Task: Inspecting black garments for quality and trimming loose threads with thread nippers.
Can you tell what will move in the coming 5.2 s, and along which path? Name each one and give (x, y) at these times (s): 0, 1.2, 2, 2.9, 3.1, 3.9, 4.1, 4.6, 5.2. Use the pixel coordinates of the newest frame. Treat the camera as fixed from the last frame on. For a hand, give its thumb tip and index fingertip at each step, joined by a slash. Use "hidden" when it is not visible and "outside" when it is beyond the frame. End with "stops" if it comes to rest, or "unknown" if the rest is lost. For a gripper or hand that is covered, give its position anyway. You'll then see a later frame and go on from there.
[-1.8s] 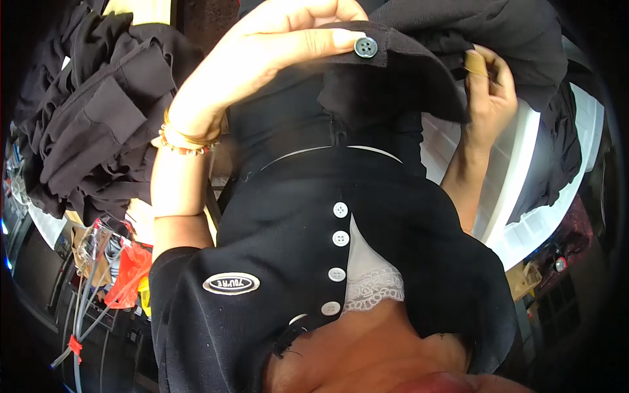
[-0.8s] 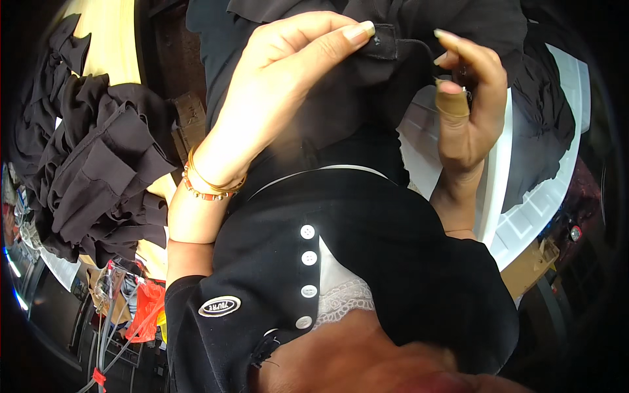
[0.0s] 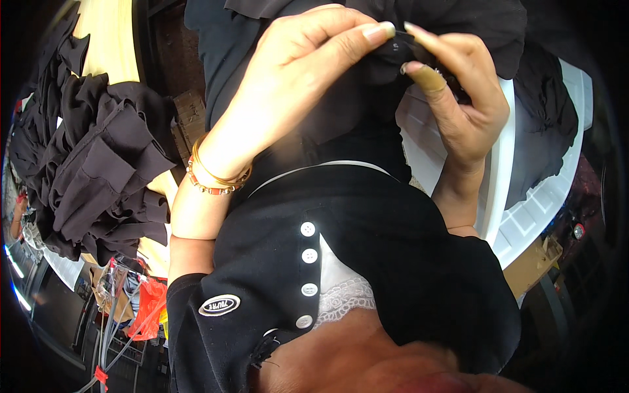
thread nippers: (432, 61) (427, 59) (448, 56) (439, 66) (510, 85) (401, 77) (392, 74) (439, 110) (531, 131)
black buttoned garment: (393, 64) (400, 64) (424, 30) (394, 34) (386, 32) (388, 34) (386, 30) outside (447, 90)
left hand: (354, 38)/(367, 37) (359, 38)/(375, 30) (364, 99)/(366, 105) outside (264, 25)/(269, 12) (308, 40)/(294, 27) (295, 7)/outside (393, 67)/(371, 48) (437, 33)/(475, 35)
right hand: (401, 74)/(412, 38) (404, 73)/(410, 34) (420, 67)/(435, 28) (400, 60)/(410, 22) (476, 50)/(472, 14) (372, 72)/(381, 46) (385, 72)/(385, 62) (374, 104)/(440, 35) (549, 216)/(547, 177)

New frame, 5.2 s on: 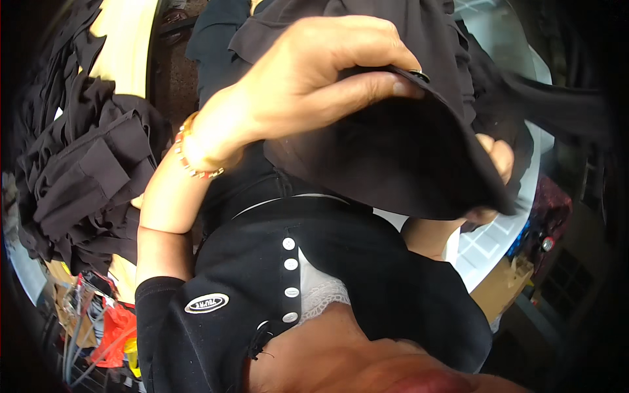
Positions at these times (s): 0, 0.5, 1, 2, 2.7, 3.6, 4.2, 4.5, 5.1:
thread nippers: (459, 143) (514, 150) (436, 172) (457, 102) (451, 87) (467, 98) (363, 213) (332, 205) (320, 188)
black buttoned garment: (393, 123) (402, 108) (393, 99) (386, 113) (381, 102) (371, 103) (383, 103) (402, 80) (122, 112)
left hand: (386, 85)/(412, 83) (377, 50)/(391, 38) (408, 51)/(411, 43) (453, 56)/(430, 68) (407, 38)/(420, 42) outside/(406, 2) (287, 141)/(287, 114) (345, 152)/(353, 118) unknown
right hand: (487, 202)/(480, 175) (494, 148)/(514, 110) (408, 138)/(435, 108) (423, 92)/(443, 71) (424, 89)/(450, 67) (433, 86)/(455, 71) (350, 235)/(361, 217) (333, 210)/(329, 201) (308, 205)/(291, 193)

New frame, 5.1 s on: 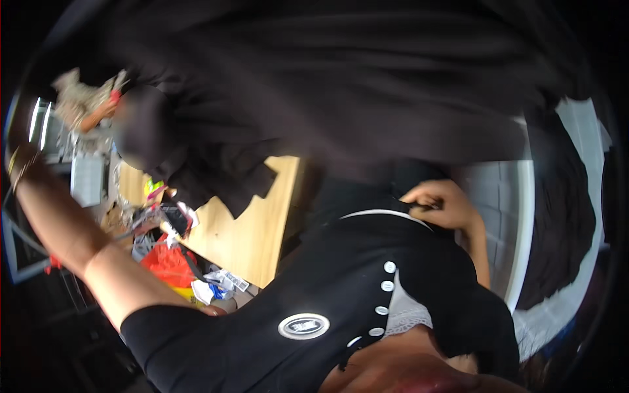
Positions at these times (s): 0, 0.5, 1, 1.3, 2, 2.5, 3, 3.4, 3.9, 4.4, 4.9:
thread nippers: (429, 204) (429, 199) (462, 180) (450, 152) (509, 122) (491, 138) (473, 152) (490, 134) (486, 135) (482, 136) (479, 131)
black buttoned garment: (314, 84) (220, 115) (220, 115) (220, 115) hidden hidden hidden hidden hidden hidden hidden
black buttoned garment: (474, 84) (474, 84) (474, 84) (469, 86) (468, 110) (451, 120) (469, 110) (461, 87) (471, 124) (465, 129) (468, 129)
left hand: (111, 59)/(116, 45) (245, 29)/(242, 14) (416, 92)/(407, 84) (414, 132)/(408, 123) (429, 132)/(433, 118) (395, 61)/(401, 56) (429, 96)/(430, 90) (445, 137)/(450, 112) (451, 115)/(458, 116) (449, 116)/(455, 114) (457, 122)/(462, 117)
right hand: (415, 217)/(406, 202) (417, 206)/(412, 194) (449, 173)/(448, 162) (421, 154)/(434, 116) (504, 119)/(491, 119) (501, 163)/(500, 148) (462, 146)/(455, 130) (471, 127)/(476, 117) (515, 124)/(521, 118) (470, 139)/(478, 116) (470, 139)/(476, 118)

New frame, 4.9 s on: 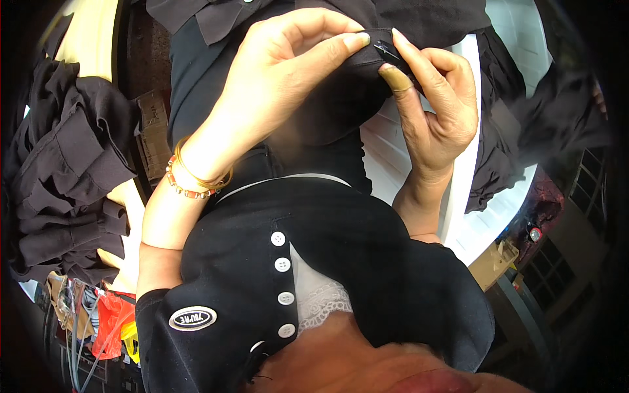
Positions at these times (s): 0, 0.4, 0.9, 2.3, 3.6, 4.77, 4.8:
thread nippers: (398, 62) (425, 67) (364, 65) (378, 62) (446, 67) (399, 76) (400, 76)
left hand: (351, 49)/(361, 35) (339, 31)/(348, 27) outside/(340, 0) outside/(342, 4) (363, 49)/(368, 42) (365, 38)/(362, 40) (364, 39)/(362, 41)
right hand: (378, 71)/(394, 41) (392, 67)/(413, 35) (353, 74)/(367, 45) (365, 69)/(376, 45) (416, 58)/(415, 50) (384, 81)/(394, 56) (385, 80)/(394, 56)

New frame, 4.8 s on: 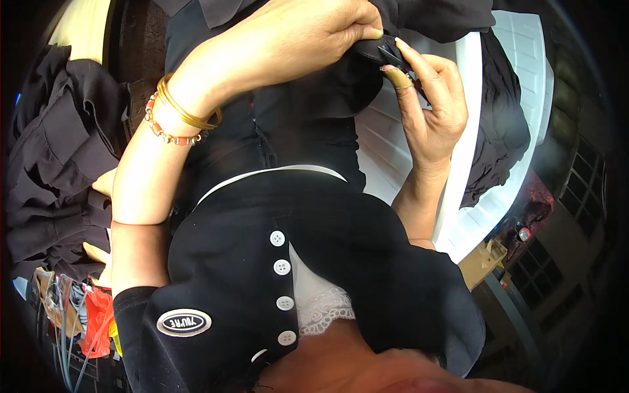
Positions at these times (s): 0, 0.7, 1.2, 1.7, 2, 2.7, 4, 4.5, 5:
thread nippers: (402, 67) (404, 68) (373, 48) (354, 41) (355, 33) (327, 3) outside (356, 20) (362, 22)
black buttoned garment: (374, 44) outside outside (344, 9) (329, 4) outside (320, 5) (331, 6) (335, 4)
left hand: (370, 26)/(367, 28) (293, 15)/(294, 1) (265, 17)/(261, 7) (287, 40)/(295, 13) (280, 23)/(289, 8) (265, 25)/outside (284, 28)/outside (290, 16)/outside (297, 17)/outside
right hand: (387, 71)/(398, 47) (369, 61)/(380, 35) (345, 55)/(352, 29) (330, 51)/(340, 23) (327, 44)/(340, 4) (312, 16)/outside (320, 10)/outside (311, 28)/(323, 12) (321, 19)/(330, 11)

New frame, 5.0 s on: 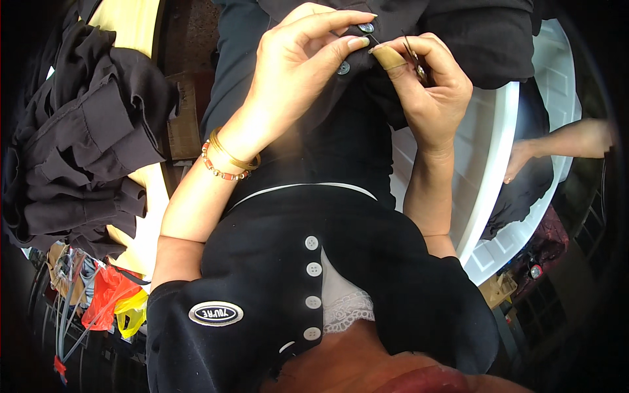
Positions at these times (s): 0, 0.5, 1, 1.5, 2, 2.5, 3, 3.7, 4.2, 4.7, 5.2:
thread nippers: (416, 62) (419, 69) (399, 44) (402, 43) (399, 42) (400, 40) (398, 39) (397, 44) (410, 85) (497, 129) (441, 97)
black buttoned garment: (393, 39) (399, 39) (400, 33) (400, 33) (400, 33) (400, 35) (400, 37) (399, 40) (426, 38) (436, 76) (416, 71)
left hand: (356, 46)/(370, 22) (351, 36)/(365, 23) (358, 38)/(369, 22) (360, 34)/(370, 19) (358, 38)/(370, 22) (373, 43)/(386, 30) (371, 36)/(381, 25) (379, 42)/(392, 32) (373, 21)/outside (406, 72)/(417, 68) (419, 55)/(412, 56)
right hand: (378, 53)/(388, 46) (380, 74)/(399, 40) (388, 56)/(398, 27) (393, 56)/(403, 29) (392, 57)/(399, 30) (396, 53)/(400, 29) (399, 55)/(403, 33) (400, 54)/(401, 36) (368, 86)/(391, 74) (468, 118)/(457, 112) (422, 99)/(445, 72)

